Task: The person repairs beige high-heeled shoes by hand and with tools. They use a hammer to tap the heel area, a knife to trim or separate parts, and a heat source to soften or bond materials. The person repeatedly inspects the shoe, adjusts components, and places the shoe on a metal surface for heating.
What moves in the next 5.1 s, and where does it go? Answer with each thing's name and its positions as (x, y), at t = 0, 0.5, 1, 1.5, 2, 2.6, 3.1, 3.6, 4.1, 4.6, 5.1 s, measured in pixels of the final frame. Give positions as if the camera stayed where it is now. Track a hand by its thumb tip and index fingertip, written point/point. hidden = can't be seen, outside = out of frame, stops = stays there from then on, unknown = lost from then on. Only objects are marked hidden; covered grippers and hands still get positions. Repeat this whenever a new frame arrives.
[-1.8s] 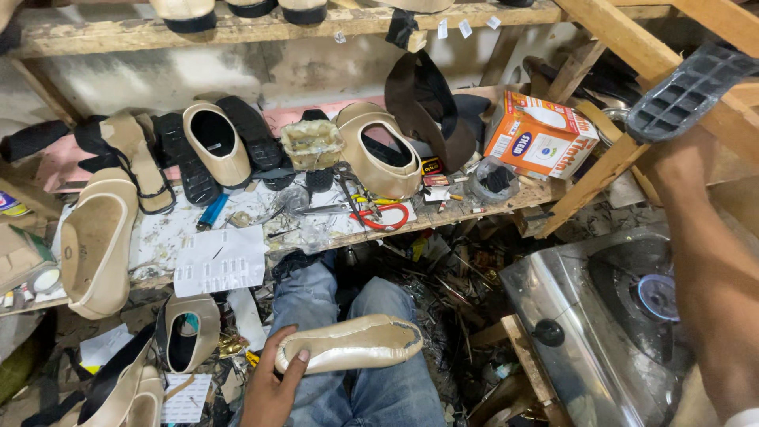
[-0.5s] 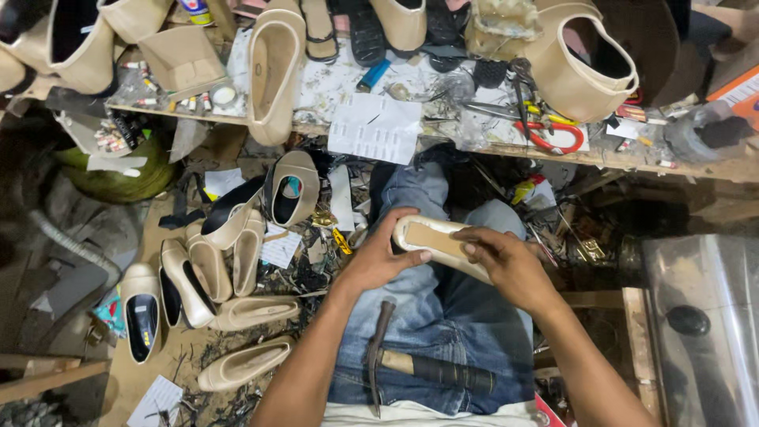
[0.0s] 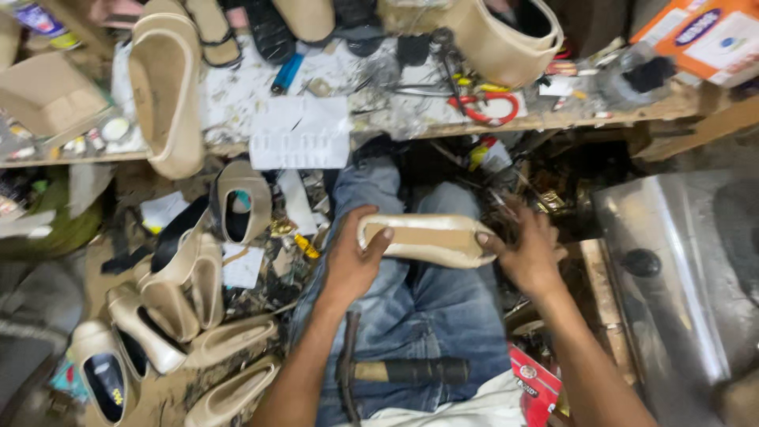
beige shoe on a wooden last: (427, 240) (426, 241) (429, 240) (435, 237) (439, 236) (402, 210) (404, 100) outside (312, 91) (212, 76) (225, 111)
hammer with black-wrapped handle: (397, 370) (397, 370) (429, 321) (464, 266) (492, 307) hidden hidden hidden hidden hidden (424, 381)
left hand: (389, 230)/(373, 210) (366, 233)/(363, 221) (394, 228)/(377, 210) (380, 219)/(379, 209) (420, 251)/(437, 211) (399, 227)/(397, 197) (400, 229)/(406, 215) (410, 224)/(410, 205) (391, 223)/(400, 211) (388, 236)/(395, 220) (407, 224)/(417, 213)
right hand: (472, 237)/(497, 191) (388, 192)/(395, 157) (366, 380)/(365, 370) (455, 279)/(455, 253) (474, 326)/(479, 302) (418, 293)/(452, 236) (443, 181)/(439, 124) outside (353, 107)/(353, 68) (224, 138)/(249, 96) (607, 200)/(590, 185)

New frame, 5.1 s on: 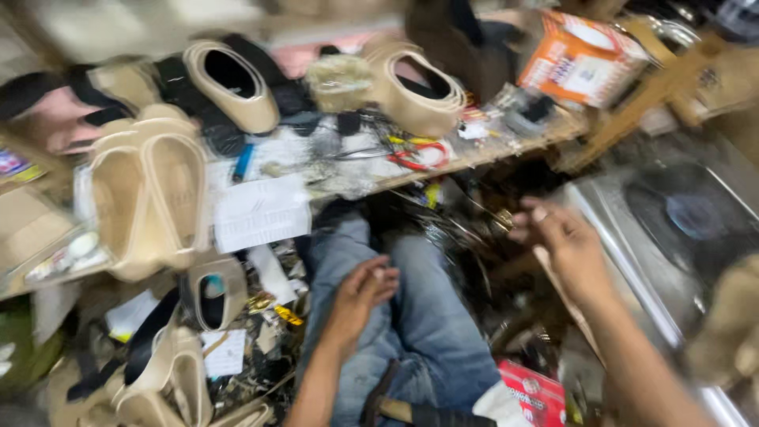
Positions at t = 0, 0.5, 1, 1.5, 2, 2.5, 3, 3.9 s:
wooden shoe last with insole: (723, 318) (723, 318) (723, 318) (723, 318) (723, 318) outside outside outside
left hand: (376, 272)/(384, 260) (364, 269)/(370, 259) (368, 267)/(374, 256) (365, 267)/(372, 256) (368, 268)/(373, 256) (369, 266)/(374, 255) (370, 265)/(374, 255) (700, 260)/(700, 287)
right hand: (536, 214)/(522, 204) outside outside outside (748, 353)/outside outside outside outside

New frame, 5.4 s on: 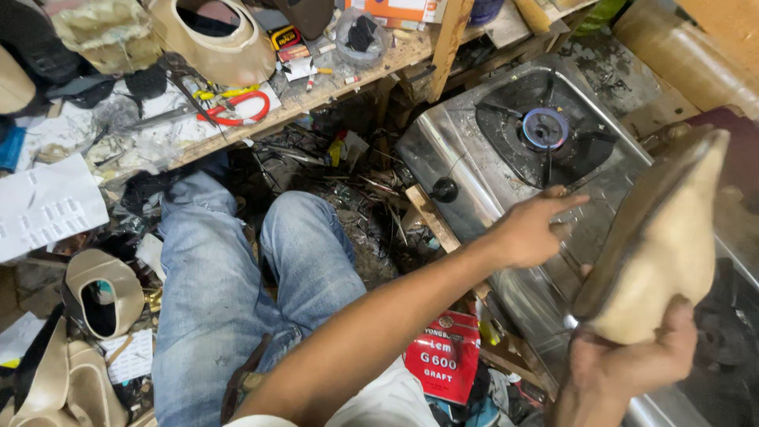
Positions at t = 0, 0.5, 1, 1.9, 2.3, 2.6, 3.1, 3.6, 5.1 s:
wooden shoe last with insole: (655, 237) (619, 213) (491, 204) (461, 118) (284, 204) (262, 273) (250, 276) (238, 254) (236, 256)
beige leather shoe upper: (213, 38) (213, 38) (213, 38) (213, 38) (213, 38) (213, 38) (213, 38) (213, 38) (236, 69)
stack of beige leather shoe uppers: outside outside outside outside outside outside outside outside (159, 17)
left hand: (572, 223)/(586, 191) (573, 222)/(569, 202) (476, 179)/(489, 184) (331, 178)/(352, 166) (266, 208)/(313, 199) (212, 278)/(271, 277) (124, 301)/(178, 272) (183, 318)/(136, 275) (190, 137)/(197, 112)
right hand: (684, 303)/(672, 258) (648, 286)/(635, 240) (481, 241)/(502, 206) (477, 128)/(469, 107) (298, 255)/(308, 203) (308, 199)/(309, 182) (326, 215)/(323, 198) (317, 180)/(310, 179) (268, 140)/(294, 113)

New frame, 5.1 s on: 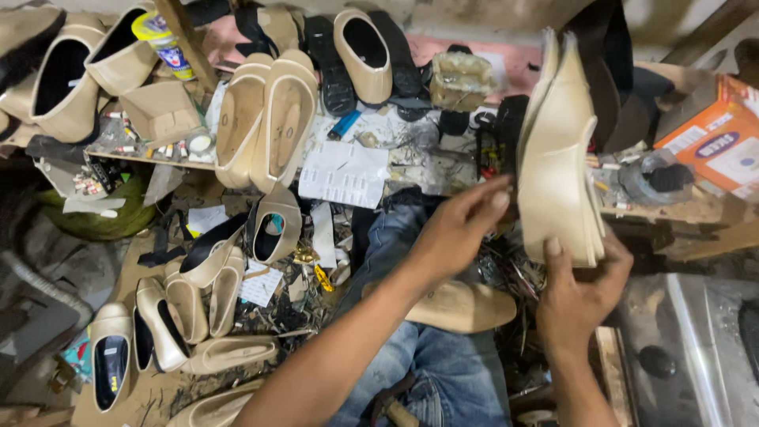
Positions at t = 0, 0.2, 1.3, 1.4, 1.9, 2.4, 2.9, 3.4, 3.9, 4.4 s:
wooden shoe last with insole: (453, 306) (453, 306) (453, 306) (453, 306) (453, 306) (453, 306) (453, 306) (445, 308) (445, 303) (430, 303)
beige leather shoe upper: (560, 166) (557, 154) (684, 214) (679, 222) (620, 232) outside outside outside outside (522, 291)
stack of beige leather shoe uppers: (540, 107) (527, 110) (636, 186) (631, 193) (527, 200) (552, 121) (579, 147) stops
black rubber sole: (512, 128) (512, 128) (528, 114) (531, 115) (524, 148) stops
left hand: (500, 202)/(501, 178) (514, 187)/(506, 170) (551, 134)/(526, 119) (560, 145)/(532, 125) (519, 160)/(538, 176) (507, 107)/(527, 103) (530, 181)/(534, 176) (384, 328)/(392, 279) (377, 275)/(386, 263) (435, 261)/(455, 235)
right hand: (553, 237)/(592, 229) (564, 207)/(594, 201) (678, 317)/(721, 321) (665, 314)/(715, 325) (623, 302)/(653, 300) outside outside outside outside (571, 423)/(618, 410)

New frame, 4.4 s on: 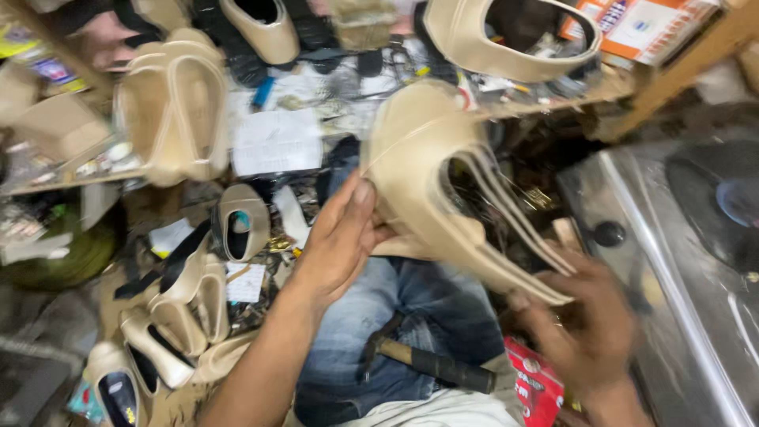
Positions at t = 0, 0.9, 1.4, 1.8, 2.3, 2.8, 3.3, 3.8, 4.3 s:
wooden shoe last with insole: (401, 247) (401, 247) (401, 247) (401, 247) (397, 251) (406, 253) (406, 254) (402, 250) (367, 243)
beige leather shoe upper: (451, 190) (412, 230) (415, 227) (415, 234) (418, 241) (422, 246) (423, 247) (423, 248) (414, 220)
left hand: (370, 190)/(387, 164) (342, 214)/(353, 175) (320, 242)/(322, 222) (338, 256)/(327, 235) (350, 254)/(334, 231) (357, 265)/(336, 235) (350, 270)/(331, 241) (338, 262)/(332, 242) (400, 270)/(379, 229)
right hand: (533, 299)/(566, 273) (467, 180)/(454, 162) (473, 213)/(471, 211) (479, 226)/(475, 225) (491, 236)/(484, 236) (497, 242)/(495, 242) (502, 237)/(500, 237) (503, 237)/(499, 234) (476, 215)/(493, 193)

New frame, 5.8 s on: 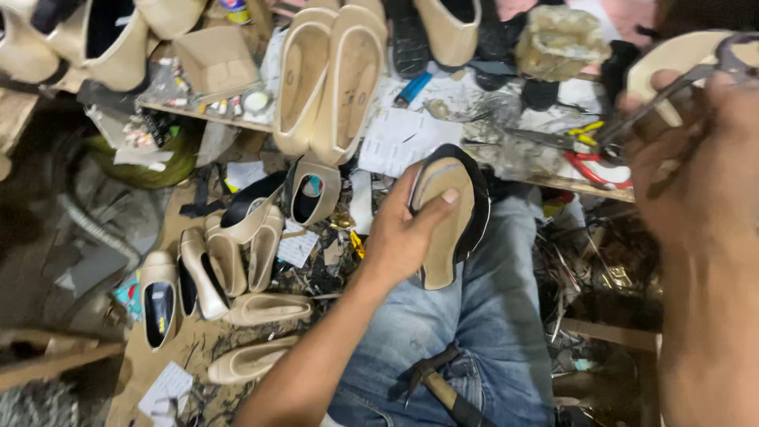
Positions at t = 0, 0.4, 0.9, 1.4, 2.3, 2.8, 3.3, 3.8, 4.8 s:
hammer with black-wrapped handle: (451, 400) (451, 400) (451, 400) (451, 400) (451, 400) (451, 400) (461, 377) (623, 341) (435, 389)
wooden shoe last with insole: (441, 225) (465, 255) (478, 278) (458, 249) (444, 263) (443, 214) (442, 215) (442, 233) (418, 249)
beige leather shoe upper: (465, 208) (498, 269) (509, 303) (467, 227) (445, 239) (464, 202) (463, 197) (466, 215) (421, 231)
metal lasting pincers: (664, 97) (581, 296) (590, 330) (493, 242) (472, 252) (501, 358) (533, 392) (533, 392) (521, 322)
left hand: (452, 193)/(444, 163) (525, 294)/(532, 245) (535, 334)/(559, 293) (466, 248)/(473, 201) (460, 210)/(471, 196) (448, 145)/(436, 133) (452, 165)/(443, 130) (459, 219)/(450, 159) (361, 222)/(326, 170)
right hand: (698, 84)/(663, 92) (589, 334)/(580, 338) (596, 369)/(610, 352) (509, 276)/(522, 263) (494, 278)/(500, 264) (473, 373)/(483, 348) (455, 385)/(449, 349) (502, 280)/(516, 256) (516, 335)/(520, 306)

